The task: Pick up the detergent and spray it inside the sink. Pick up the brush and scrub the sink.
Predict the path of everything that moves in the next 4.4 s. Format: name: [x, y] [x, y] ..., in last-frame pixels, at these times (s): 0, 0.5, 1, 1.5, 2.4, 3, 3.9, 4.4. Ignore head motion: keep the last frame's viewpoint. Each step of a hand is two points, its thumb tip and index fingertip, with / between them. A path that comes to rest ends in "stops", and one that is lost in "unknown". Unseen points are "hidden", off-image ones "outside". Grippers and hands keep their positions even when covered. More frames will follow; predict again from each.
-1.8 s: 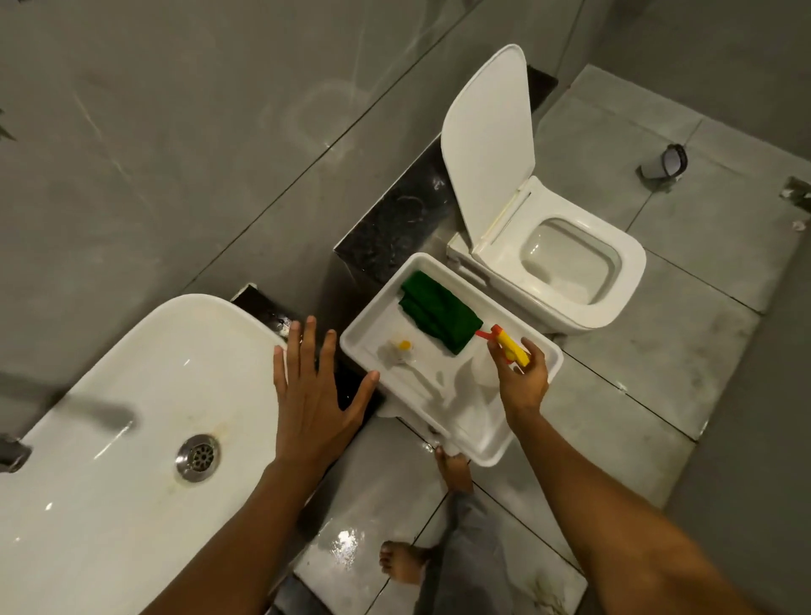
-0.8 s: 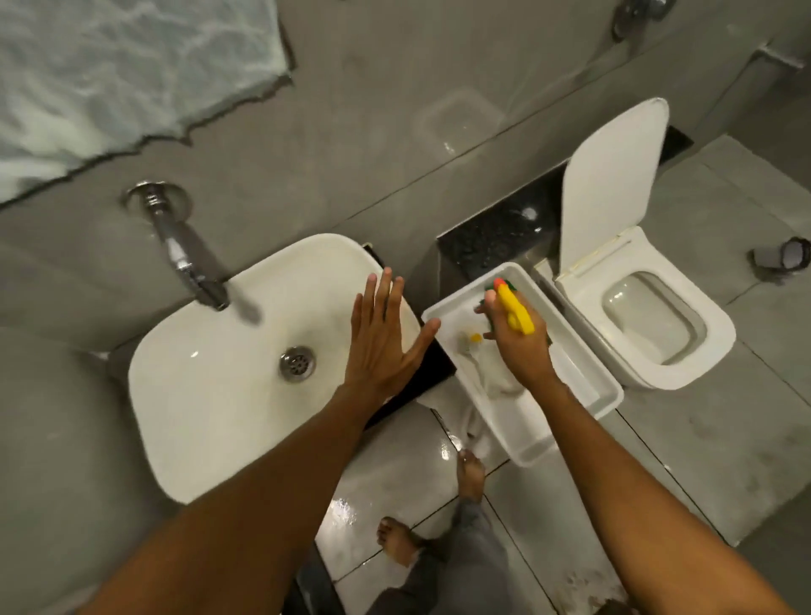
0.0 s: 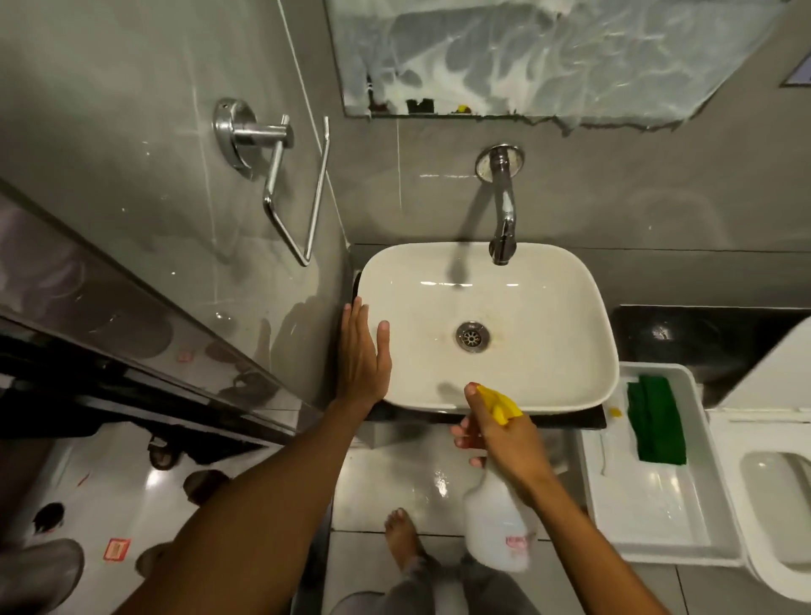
white spray bottle with yellow and red trigger: [495, 488] [522, 491] [562, 498] [493, 486] [571, 477] [634, 487] [709, 490] [704, 511]
left hand: [382, 328]/[365, 307] [402, 320]/[369, 301] [406, 317]/[372, 301] [400, 316]/[372, 303] [407, 316]/[376, 303] [598, 351]/[562, 313] [651, 390]/[630, 353] [650, 391]/[630, 354]
right hand: [473, 385]/[462, 400] [523, 381]/[506, 397] [585, 397]/[560, 413] [478, 379]/[467, 396] [585, 383]/[565, 405] [655, 418]/[651, 412] [726, 461]/[719, 459] [681, 488]/[703, 522]

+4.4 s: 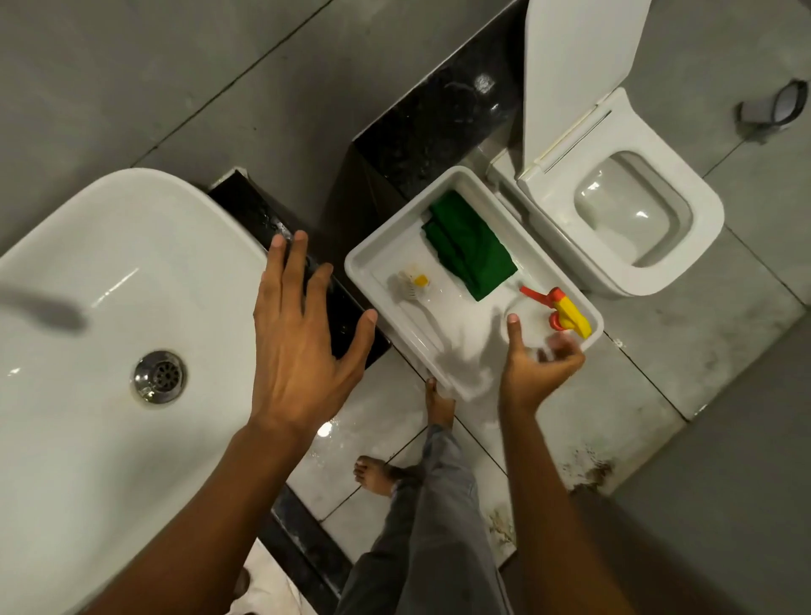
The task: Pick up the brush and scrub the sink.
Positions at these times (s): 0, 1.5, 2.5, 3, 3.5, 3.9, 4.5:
white scrub brush with yellow tip: [426, 303] [149, 234] [129, 434] [116, 394] [155, 356] [172, 431] [278, 329]
left hand: [367, 304]/[323, 262] [14, 423]/outside outside outside outside outside outside
right hand: [508, 324]/[546, 335] [181, 283]/[191, 296] [139, 450]/[178, 433] [125, 421]/[167, 407] [166, 377]/[192, 354] [181, 456]/[206, 425] [289, 358]/[312, 334]

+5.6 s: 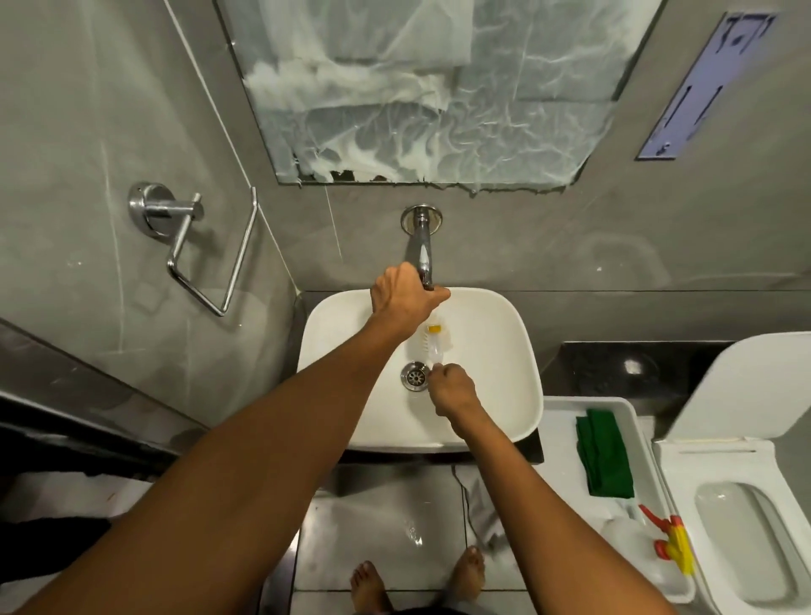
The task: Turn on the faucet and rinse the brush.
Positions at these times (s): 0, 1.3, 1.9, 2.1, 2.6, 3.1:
white scrub brush with yellow tip: [433, 347] [429, 356] [427, 353] [425, 359] [446, 356] [471, 359]
left hand: [441, 291]/[418, 292] [431, 297]/[412, 304] [433, 295]/[426, 298] [436, 289]/[409, 296] [438, 284]/[412, 290] [430, 333]/[420, 360]
right hand: [438, 364]/[435, 381] [431, 375]/[416, 387] [429, 374]/[418, 381] [430, 378]/[432, 385] [449, 379]/[442, 390] [471, 380]/[467, 379]

